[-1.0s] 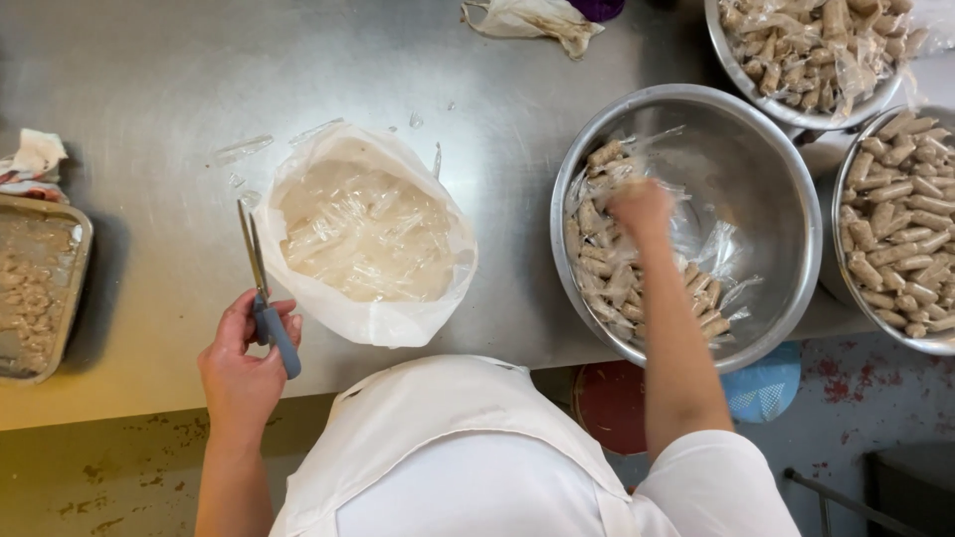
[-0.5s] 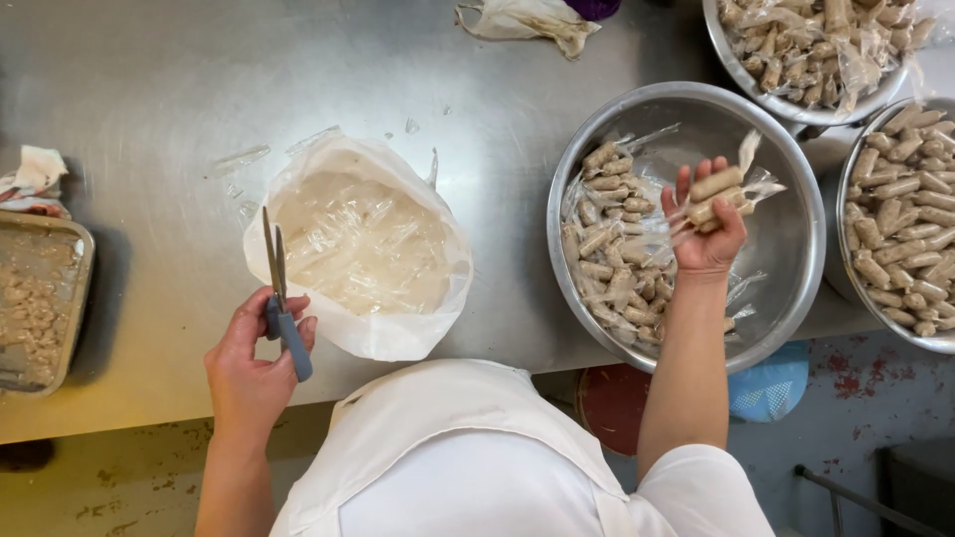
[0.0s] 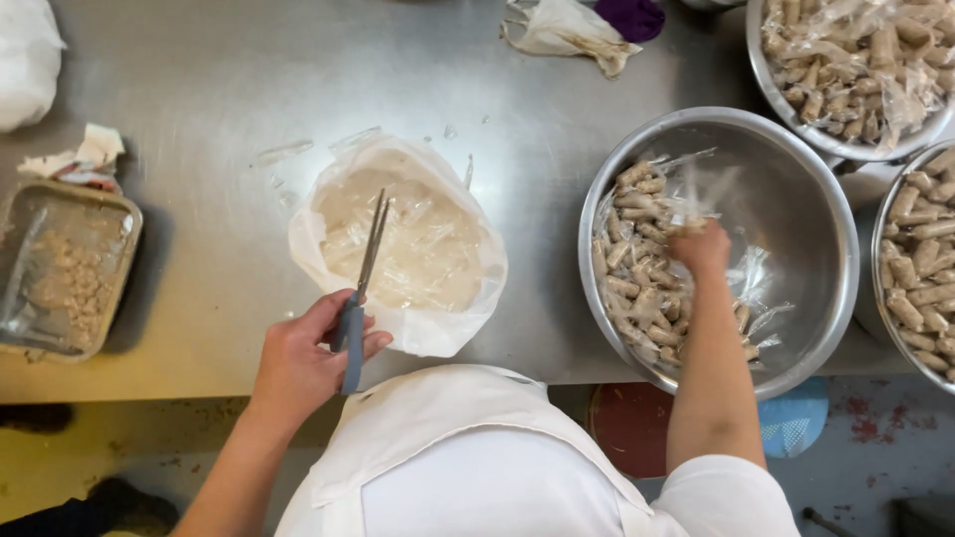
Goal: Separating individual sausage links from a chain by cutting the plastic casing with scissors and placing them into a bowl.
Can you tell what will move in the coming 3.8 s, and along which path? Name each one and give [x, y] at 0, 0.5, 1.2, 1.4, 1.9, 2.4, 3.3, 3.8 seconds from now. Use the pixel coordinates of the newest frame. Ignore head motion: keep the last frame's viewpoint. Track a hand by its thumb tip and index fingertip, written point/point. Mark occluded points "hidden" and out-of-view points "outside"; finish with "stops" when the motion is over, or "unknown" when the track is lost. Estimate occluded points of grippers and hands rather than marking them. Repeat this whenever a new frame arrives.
blue-gray handled scissors: [358, 295] [412, 348] [382, 351] [385, 358] [378, 350] [363, 349] [408, 361] [404, 365]
bunch of plastic-cased sausage links: [686, 228] [507, 248] [451, 269] [459, 264] [446, 279] [450, 284] [488, 237] [477, 240]
left hand: [384, 340]/[361, 303] [413, 396]/[393, 384] [390, 390]/[377, 394] [385, 401]/[374, 395] [378, 391]/[374, 386] [367, 385]/[371, 385] [420, 389]/[422, 404] [413, 399]/[416, 417]
right hand: [664, 251]/[688, 235] [497, 279]/[500, 244] [459, 300]/[448, 264] [470, 290]/[459, 256] [471, 293]/[449, 278] [468, 301]/[447, 277] [494, 218]/[491, 209] [478, 224]/[481, 214]

